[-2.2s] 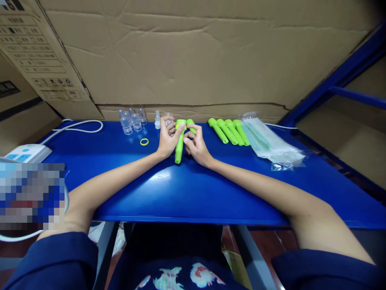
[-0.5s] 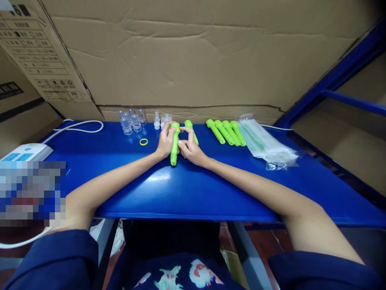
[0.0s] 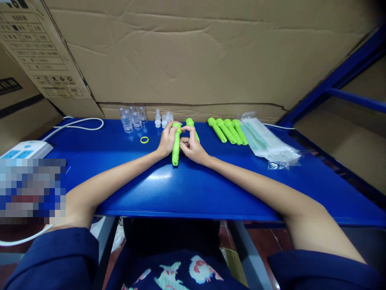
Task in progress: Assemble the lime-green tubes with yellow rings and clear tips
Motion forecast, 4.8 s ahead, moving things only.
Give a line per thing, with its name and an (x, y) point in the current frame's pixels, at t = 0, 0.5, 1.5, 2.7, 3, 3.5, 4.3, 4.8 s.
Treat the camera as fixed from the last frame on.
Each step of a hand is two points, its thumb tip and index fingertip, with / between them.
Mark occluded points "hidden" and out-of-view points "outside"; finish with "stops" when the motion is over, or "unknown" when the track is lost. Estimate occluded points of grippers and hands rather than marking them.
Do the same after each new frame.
lime-green tube: (176, 143) (176, 143) (203, 115) (208, 128) stops
yellow ring: (144, 139) (144, 139) (144, 139) (144, 141) (144, 140) (145, 140) (169, 120) (174, 116)
left hand: (178, 124)/(181, 126) (178, 124)/(180, 126) (173, 118)/(179, 121) (147, 142)/(146, 141) (145, 142)/(144, 142) (146, 142)/(148, 140) (171, 125)/(173, 119) (175, 121)/(176, 114)
right hand: (177, 143)/(180, 132) (177, 141)/(180, 131) (199, 117)/(207, 108) (188, 135)/(188, 134) (191, 135)/(191, 133) (193, 134)/(193, 125) (189, 137)/(186, 127) (188, 137)/(185, 128)

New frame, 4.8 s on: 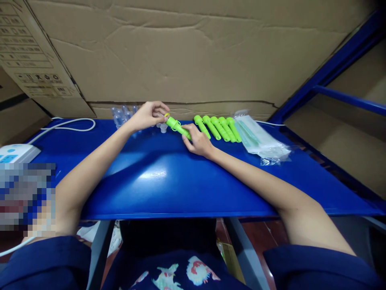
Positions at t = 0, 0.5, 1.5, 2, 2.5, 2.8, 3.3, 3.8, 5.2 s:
lime-green tube: (180, 129) (180, 128) (189, 152) (191, 144) (187, 146) stops
yellow ring: (167, 115) (169, 116) (180, 133) (177, 131) stops
left hand: (169, 120)/(169, 113) (173, 126)/(172, 112) (180, 137)/(177, 128) (178, 135)/(174, 128) (178, 134)/(179, 128) (179, 136)/(181, 126) (182, 141)/(183, 125) (178, 130)/(179, 130) (178, 133)/(176, 127)

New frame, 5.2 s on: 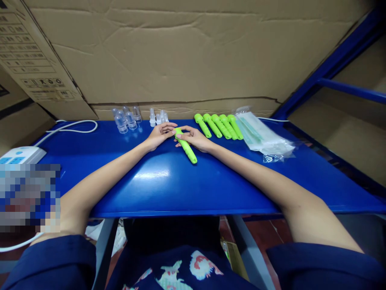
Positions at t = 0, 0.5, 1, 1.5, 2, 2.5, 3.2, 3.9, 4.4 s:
left hand: (178, 132)/(177, 126) (178, 132)/(173, 126) (176, 131)/(169, 125) (176, 130)/(178, 129) (178, 132)/(177, 131) (178, 132)/(178, 130) (179, 132)/(179, 131) (181, 133)/(179, 127) (181, 133)/(180, 127)

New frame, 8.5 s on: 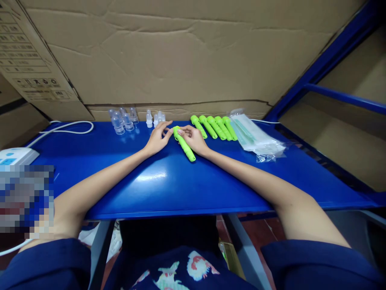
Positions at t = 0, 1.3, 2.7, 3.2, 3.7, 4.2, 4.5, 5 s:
left hand: (172, 130)/(175, 123) (174, 133)/(174, 129) (174, 131)/(174, 128) (176, 133)/(175, 128) (175, 133)/(174, 128) (173, 134)/(176, 130) stops

